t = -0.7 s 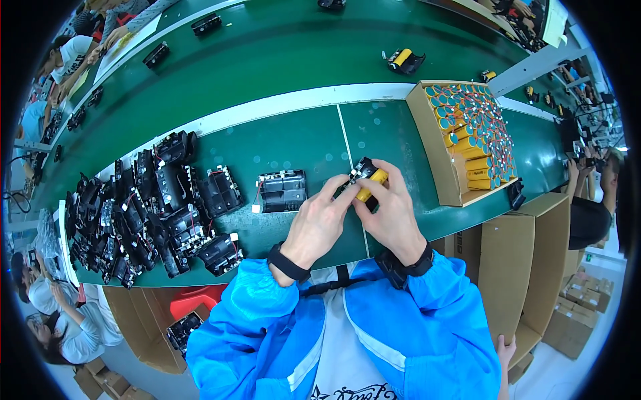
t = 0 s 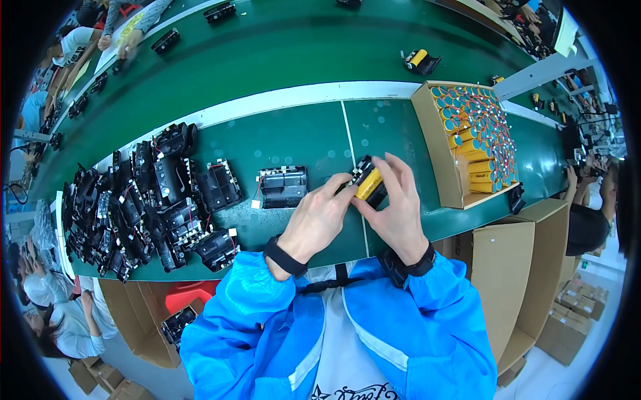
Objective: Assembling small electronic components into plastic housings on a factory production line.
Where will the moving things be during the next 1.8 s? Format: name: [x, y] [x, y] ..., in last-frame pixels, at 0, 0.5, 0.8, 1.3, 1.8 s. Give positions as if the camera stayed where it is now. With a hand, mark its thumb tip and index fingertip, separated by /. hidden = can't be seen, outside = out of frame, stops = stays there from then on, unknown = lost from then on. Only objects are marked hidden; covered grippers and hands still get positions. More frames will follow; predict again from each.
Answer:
black plastic housing with yellow battery: [370, 183] [369, 177] [367, 174] [358, 133] hidden
yellow cylindrical battery: hidden hidden hidden [452, 146] [483, 234]
left hand: [347, 203]/[354, 185] [360, 181]/[348, 167] [362, 179]/[344, 167] [353, 143]/[333, 127] [361, 21]/[353, 18]
right hand: [362, 198]/[369, 171] [359, 202]/[369, 165] [382, 195]/[386, 166] [459, 160]/[456, 146] [522, 223]/[509, 229]

